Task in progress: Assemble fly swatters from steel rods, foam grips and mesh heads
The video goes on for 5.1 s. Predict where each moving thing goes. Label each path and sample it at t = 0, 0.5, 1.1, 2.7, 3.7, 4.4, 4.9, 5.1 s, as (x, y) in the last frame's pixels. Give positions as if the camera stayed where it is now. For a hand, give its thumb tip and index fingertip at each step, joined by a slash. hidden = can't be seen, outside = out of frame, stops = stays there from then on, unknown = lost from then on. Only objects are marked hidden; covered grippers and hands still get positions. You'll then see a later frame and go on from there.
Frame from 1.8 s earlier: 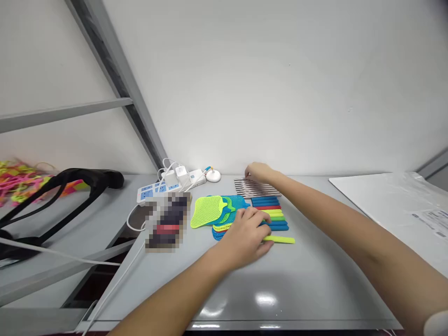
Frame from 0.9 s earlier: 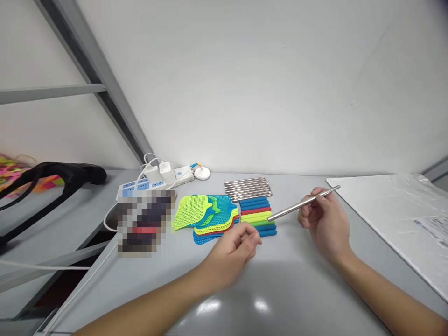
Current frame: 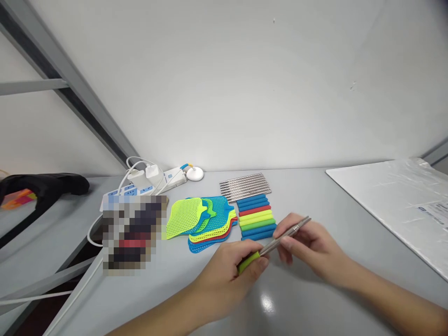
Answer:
lime green foam grip: (248, 262) (298, 232) (305, 213) hidden (305, 222) (310, 219) (315, 215) (317, 225)
telescopic steel rod: (281, 238) (337, 207) (330, 189) hidden (317, 197) (269, 236) (273, 253) (270, 267)
lime green mesh swatter head: (184, 217) (184, 217) (184, 217) (191, 211) (178, 194) (227, 298) (223, 310) (221, 317)
left hand: (269, 258)/(272, 267) (247, 248)/(259, 238) (249, 250)/(260, 256) (211, 222)/(210, 217) (138, 189)/(146, 181) (252, 254)/(249, 260) (252, 276)/(254, 281) (254, 289)/(255, 292)
right hand: (286, 233)/(280, 233) (334, 198)/(325, 209) (318, 190)/(313, 199) unknown

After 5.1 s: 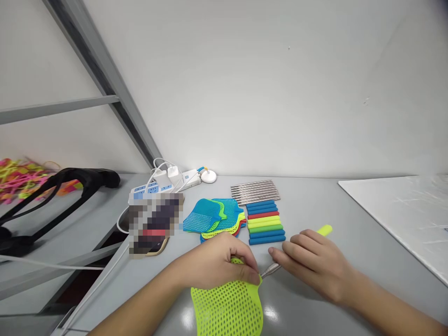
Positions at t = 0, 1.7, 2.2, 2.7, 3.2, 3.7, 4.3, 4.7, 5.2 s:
lime green foam grip: (323, 231) hidden hidden hidden hidden hidden (287, 275) (297, 275) hidden
telescopic steel rod: (276, 266) hidden (270, 244) (275, 260) (267, 243) (265, 242) (266, 254) (267, 247) (257, 228)
lime green mesh swatter head: (227, 306) (232, 241) (224, 225) (190, 198) (218, 208) (219, 209) (224, 209) (227, 208) (171, 191)
left hand: (259, 283)/(261, 287) (232, 221)/(248, 220) (255, 234)/(273, 238) (220, 208)/(230, 221) (239, 220)/(262, 227) (241, 222)/(262, 227) (253, 235)/(275, 249) (257, 236)/(271, 241) (214, 209)/(224, 206)

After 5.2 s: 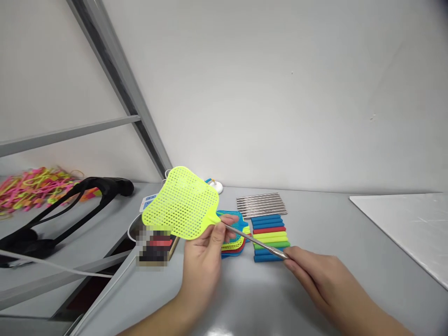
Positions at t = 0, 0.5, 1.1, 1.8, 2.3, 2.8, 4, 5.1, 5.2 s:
lime green foam grip: hidden hidden (390, 283) (361, 279) (360, 248) (371, 246) (367, 223) (391, 221) (387, 220)
telescopic steel rod: (262, 245) (268, 237) (284, 258) (274, 268) (266, 236) (247, 224) (230, 232) (221, 219) (216, 217)
lime green mesh swatter head: (181, 203) (175, 216) (205, 240) (181, 264) (158, 229) (127, 206) (90, 236) (81, 213) (83, 207)
left hand: (221, 223)/(230, 220) (217, 224)/(232, 228) (234, 240)/(260, 248) (260, 262)/(279, 268) (224, 225)/(243, 233) (178, 203)/(201, 216) (228, 220)/(226, 250) (227, 206)/(220, 233) (226, 205)/(220, 231)
right hand: (289, 264)/(289, 272) (301, 252)/(293, 246) (298, 265)/(297, 271) (284, 274)/(294, 284) (297, 242)/(311, 252) (303, 238)/(314, 246) (309, 231)/(324, 235) (326, 220)/(333, 227) (326, 219)/(332, 225)

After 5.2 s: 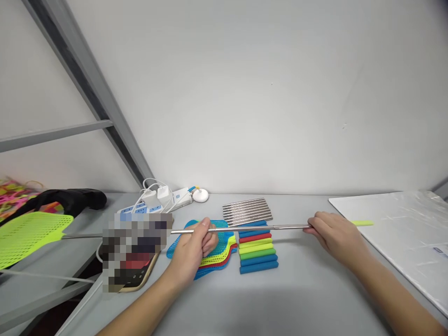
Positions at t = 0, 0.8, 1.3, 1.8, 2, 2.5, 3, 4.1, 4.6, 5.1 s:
lime green foam grip: (361, 223) (327, 217) (320, 221) (313, 225) (310, 227) (333, 220) (326, 252) (266, 277) (311, 227) (327, 272)
telescopic steel rod: (199, 231) (196, 224) (193, 225) (194, 243) (218, 231) (250, 222) (246, 254) (232, 267) (296, 213) (304, 233)
lime green mesh swatter head: (27, 237) (38, 228) (18, 224) (12, 246) (49, 246) (115, 235) (157, 260) (165, 252) (271, 186) (288, 207)
left hand: (209, 217)/(203, 247) (190, 211)/(193, 238) (190, 210)/(192, 236) (209, 228)/(214, 255) (184, 218)/(196, 241) (153, 213)/(172, 218) (195, 231)/(220, 243) (213, 238)/(238, 254) (239, 266)/(246, 264) (242, 270)/(243, 272)
right hand: (308, 225)/(315, 230) (315, 217)/(324, 222) (307, 226)/(319, 232) (289, 239)/(298, 247) (303, 225)/(311, 231) (316, 214)/(333, 227) (273, 244)/(286, 258) (261, 282)/(266, 297) (308, 235)/(316, 244) (311, 245)/(322, 256)

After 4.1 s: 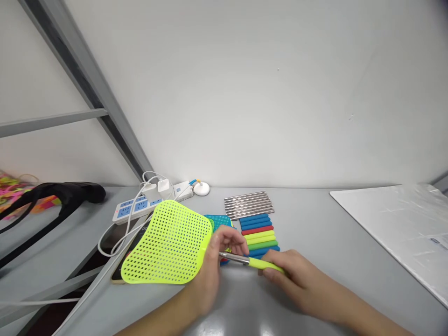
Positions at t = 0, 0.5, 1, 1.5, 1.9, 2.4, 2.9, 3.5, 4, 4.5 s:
lime green foam grip: (270, 267) (314, 219) (328, 262) (323, 264) stops
telescopic steel rod: (237, 258) (299, 205) (306, 225) (304, 226) stops
lime green mesh swatter head: (168, 244) (273, 179) (289, 200) stops
blue foam grip: (259, 257) (259, 257) (263, 256) (265, 266) (270, 281) (277, 285) (263, 278) (254, 268) (255, 265) (255, 269)
telescopic steel rod: hidden hidden hidden hidden (243, 197) (244, 179) (325, 232) (301, 233) (306, 245) (301, 243)
left hand: (217, 230)/(242, 245) (243, 257)/(250, 255) (245, 260)/(246, 262) (255, 284)/(250, 276) (265, 295)/(263, 281) (282, 312)/(275, 300) (264, 290)/(265, 298) (257, 270)/(250, 286) (255, 266)/(251, 286) (258, 271)/(254, 289)
right hand: (264, 272)/(269, 286) (310, 226)/(318, 236) (311, 237)/(322, 247) (276, 216)/(283, 223) (240, 196)/(240, 200) (245, 184)/(245, 184) (324, 225)/(332, 219) (310, 222)/(310, 224) (311, 239)/(313, 237) (310, 236)/(312, 236)

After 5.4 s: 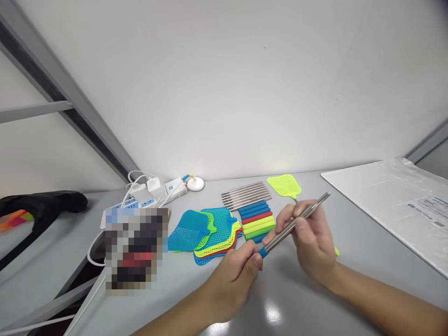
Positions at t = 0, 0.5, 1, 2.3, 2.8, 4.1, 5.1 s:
blue foam grip: (259, 255) (264, 263) hidden (265, 269) (263, 272) (261, 242) (241, 227)
telescopic steel rod: (295, 222) (291, 244) (303, 248) (280, 247) (280, 253) (298, 220) (267, 219)
left hand: (260, 255)/(258, 273) (271, 265)/(274, 273) unknown
right hand: (295, 222)/(296, 223) (287, 243)/(278, 251) (284, 241)/(277, 253) (274, 239)/(271, 263) (273, 244)/(273, 267) (296, 204)/(288, 209) (273, 223)/(267, 230)

